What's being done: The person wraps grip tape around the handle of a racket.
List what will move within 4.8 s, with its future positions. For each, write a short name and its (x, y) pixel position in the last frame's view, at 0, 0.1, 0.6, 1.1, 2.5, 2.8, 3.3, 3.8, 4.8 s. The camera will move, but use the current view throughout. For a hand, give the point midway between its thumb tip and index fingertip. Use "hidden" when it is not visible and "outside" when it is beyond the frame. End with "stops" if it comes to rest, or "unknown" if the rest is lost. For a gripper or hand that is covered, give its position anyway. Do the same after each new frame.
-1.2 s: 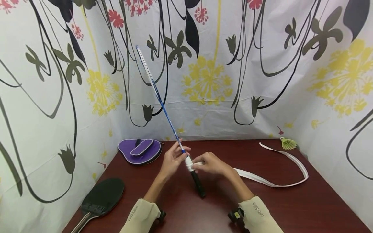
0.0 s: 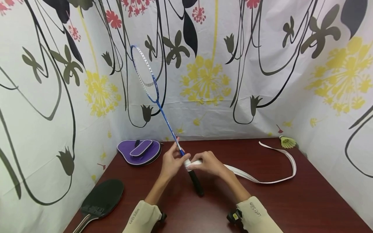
blue and white badminton racket: (161, 109) (161, 109) (167, 107) (173, 105) (163, 109) (163, 109) (163, 109) (161, 110) (155, 114)
white grip tape: (266, 183) (266, 182) (263, 184) (262, 184) (257, 184) (255, 183) (253, 181) (252, 182) (252, 176)

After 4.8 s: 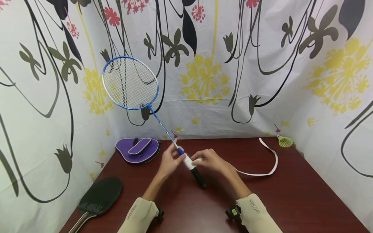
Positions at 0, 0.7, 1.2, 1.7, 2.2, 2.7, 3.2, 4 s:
white grip tape: (249, 175) (247, 173) (245, 173) (243, 170) (241, 168) (239, 168) (237, 167) (234, 165)

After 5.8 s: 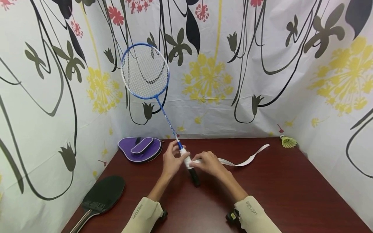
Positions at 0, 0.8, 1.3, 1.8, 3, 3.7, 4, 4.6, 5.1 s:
blue and white badminton racket: (160, 104) (156, 112) (151, 109) (150, 110) (156, 108) (155, 107) (152, 107) (150, 111) (149, 111)
white grip tape: (231, 164) (230, 165) (230, 163) (228, 164) (223, 161) stops

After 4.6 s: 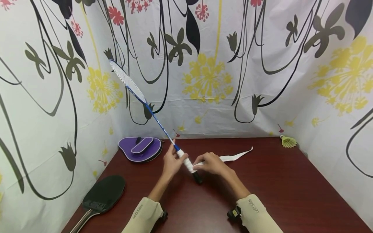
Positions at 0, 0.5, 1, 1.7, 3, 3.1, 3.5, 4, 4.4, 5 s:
white grip tape: (222, 159) (222, 159) (224, 159) (221, 161) (200, 167) (199, 167) (196, 167) (195, 169) stops

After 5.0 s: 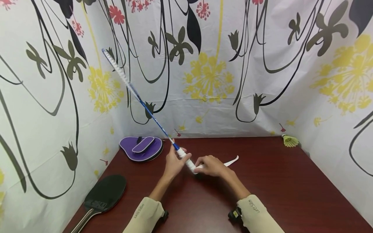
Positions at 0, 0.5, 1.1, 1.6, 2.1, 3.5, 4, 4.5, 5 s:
blue and white badminton racket: (146, 107) (148, 108) (155, 106) (152, 107) (155, 107) stops

